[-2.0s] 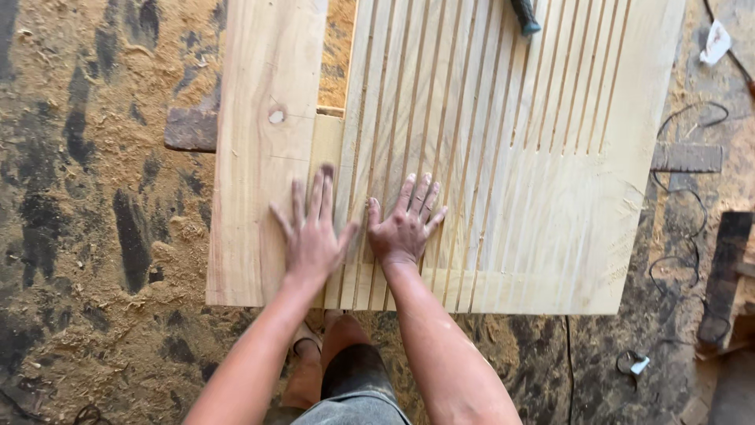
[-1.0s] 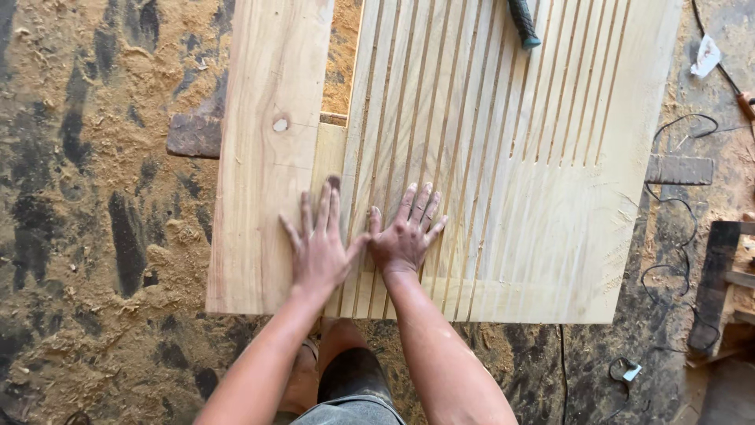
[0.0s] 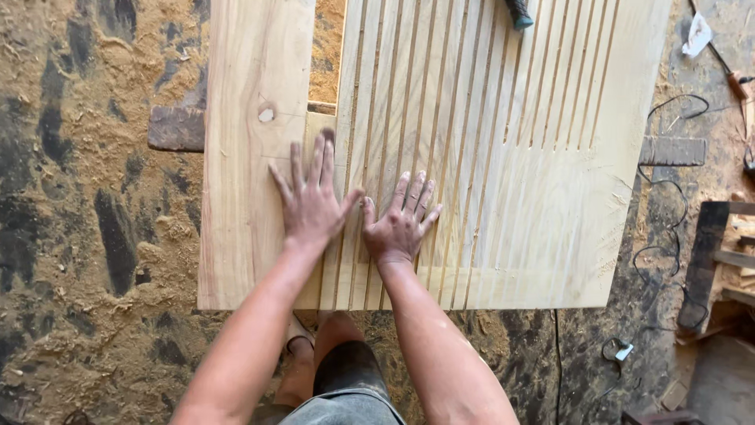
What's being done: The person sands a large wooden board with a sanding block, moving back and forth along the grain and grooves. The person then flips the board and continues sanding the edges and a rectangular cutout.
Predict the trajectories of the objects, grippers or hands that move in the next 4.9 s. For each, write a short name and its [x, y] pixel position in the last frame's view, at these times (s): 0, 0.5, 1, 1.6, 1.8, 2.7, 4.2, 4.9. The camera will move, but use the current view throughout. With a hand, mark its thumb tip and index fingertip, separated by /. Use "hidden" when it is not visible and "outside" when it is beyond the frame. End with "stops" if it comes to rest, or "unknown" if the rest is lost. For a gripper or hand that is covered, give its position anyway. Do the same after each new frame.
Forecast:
small dark brown sanding block: [327, 139] [314, 117] [310, 137] [317, 184] [309, 180] [318, 170] [310, 158] [317, 208]
left hand: [366, 187]/[329, 139] [351, 169]/[314, 125] [347, 187]/[309, 145] [355, 227]/[316, 183] [342, 225]/[311, 185] [359, 219]/[318, 172] [345, 214]/[309, 171] [356, 264]/[324, 215]

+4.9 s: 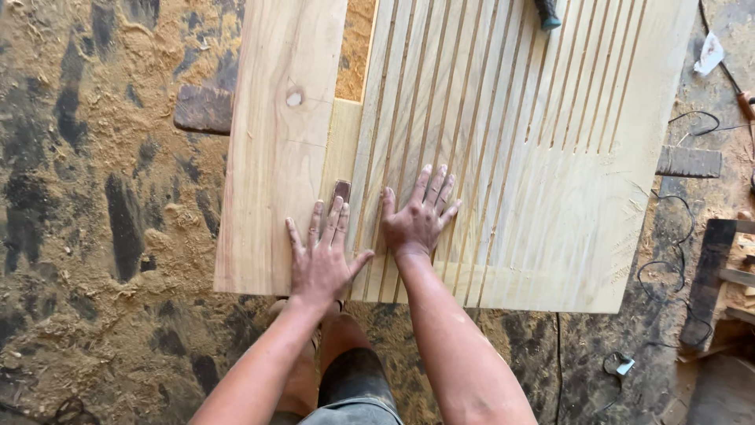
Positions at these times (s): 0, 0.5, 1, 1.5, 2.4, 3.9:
small dark brown sanding block: [341, 192] [326, 197] [329, 208] [334, 221] [327, 230] [322, 253]
left hand: [376, 251]/[347, 199] [362, 253]/[331, 208] [367, 257]/[329, 210] [361, 272]/[338, 226] [353, 279]/[328, 238] [346, 306]/[321, 255]

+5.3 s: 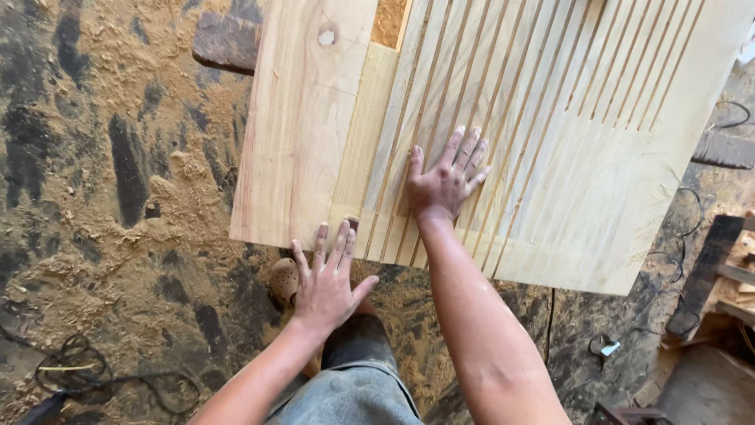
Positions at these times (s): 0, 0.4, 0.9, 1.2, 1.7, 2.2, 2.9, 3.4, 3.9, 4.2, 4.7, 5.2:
small dark brown sanding block: [350, 227] [354, 215] [364, 174] [372, 152] [358, 216] [383, 102] [376, 124] [360, 104] [381, 43] [351, 171] [369, 149] [389, 55]
left hand: [376, 283]/[349, 233] [385, 267]/[358, 216] [394, 234]/[366, 185] [403, 210]/[374, 159] [386, 262]/[362, 212] [408, 164]/[383, 109] [401, 184]/[378, 128] [384, 173]/[357, 125] [407, 101]/[379, 50] [374, 227]/[350, 178] [391, 206]/[366, 156] [418, 126]/[388, 71]

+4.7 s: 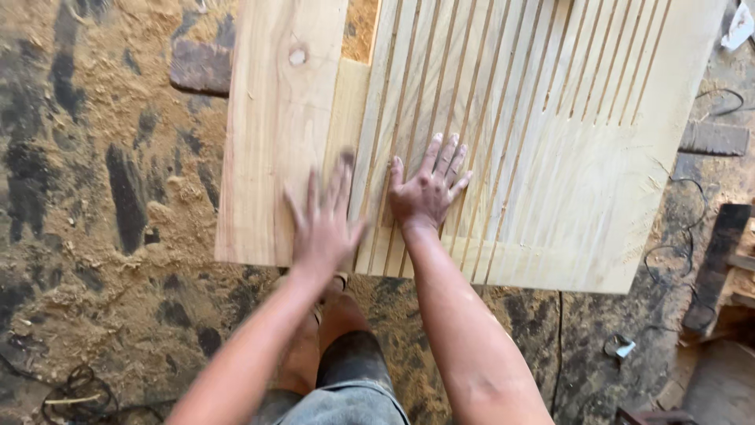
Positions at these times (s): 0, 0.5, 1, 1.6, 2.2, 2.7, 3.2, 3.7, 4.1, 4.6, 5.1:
small dark brown sanding block: [347, 159] [359, 66] [340, 125] [345, 145] [336, 189] [326, 227] [337, 192] [348, 166] [354, 110] [349, 143] [336, 225]
left hand: [373, 215]/[344, 166] [394, 133]/[360, 81] [371, 182]/[339, 131] [372, 201]/[346, 153] [360, 239]/[335, 193] [359, 269]/[329, 221] [368, 250]/[337, 201] [379, 223]/[348, 174] [382, 170]/[354, 119] [377, 196]/[351, 148] [360, 272]/[336, 230]

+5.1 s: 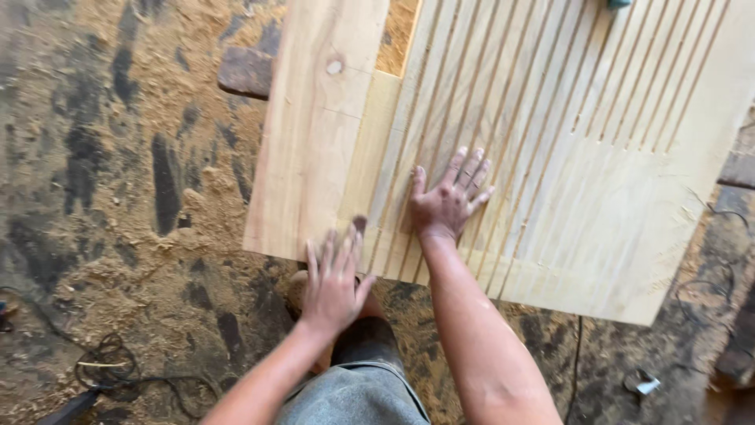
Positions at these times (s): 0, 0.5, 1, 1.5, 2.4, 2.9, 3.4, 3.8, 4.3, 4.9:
small dark brown sanding block: [359, 226] [355, 241] [294, 196] [313, 179] [346, 118] [353, 114] [357, 90] [348, 149] [316, 219] [323, 157]
left hand: [377, 274]/[358, 230] [334, 265]/[344, 239] [311, 229]/[304, 203] [351, 214]/[309, 173] [380, 176]/[343, 119] [385, 172]/[350, 116] [389, 156]/[355, 97] [378, 203]/[349, 144] [342, 268]/[318, 212] [350, 210]/[320, 158]

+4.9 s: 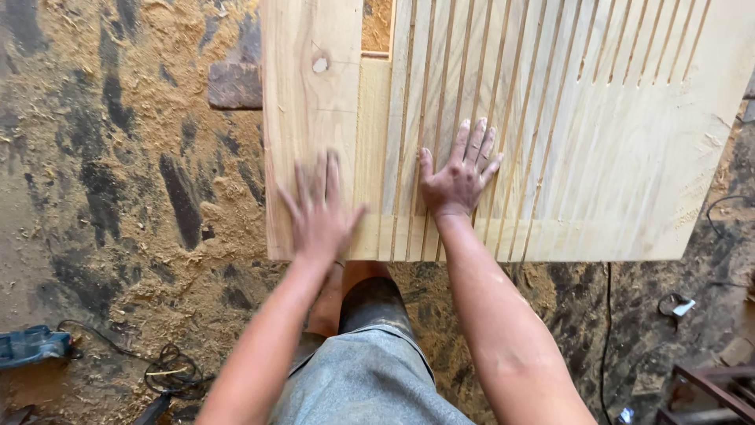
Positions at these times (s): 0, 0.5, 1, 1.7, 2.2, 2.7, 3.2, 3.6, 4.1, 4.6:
small dark brown sanding block: [332, 159] [312, 186] [298, 226] [265, 140] [290, 137] [315, 122] [326, 145] [336, 224] [342, 227] [349, 227]
left hand: [368, 205]/[329, 161] [348, 225]/[311, 181] [333, 255]/[293, 218] [309, 185]/[263, 142] [341, 177]/[286, 137] [358, 166]/[313, 121] [362, 189]/[325, 141] [371, 260]/[336, 214] [375, 263]/[338, 218] [384, 266]/[348, 220]

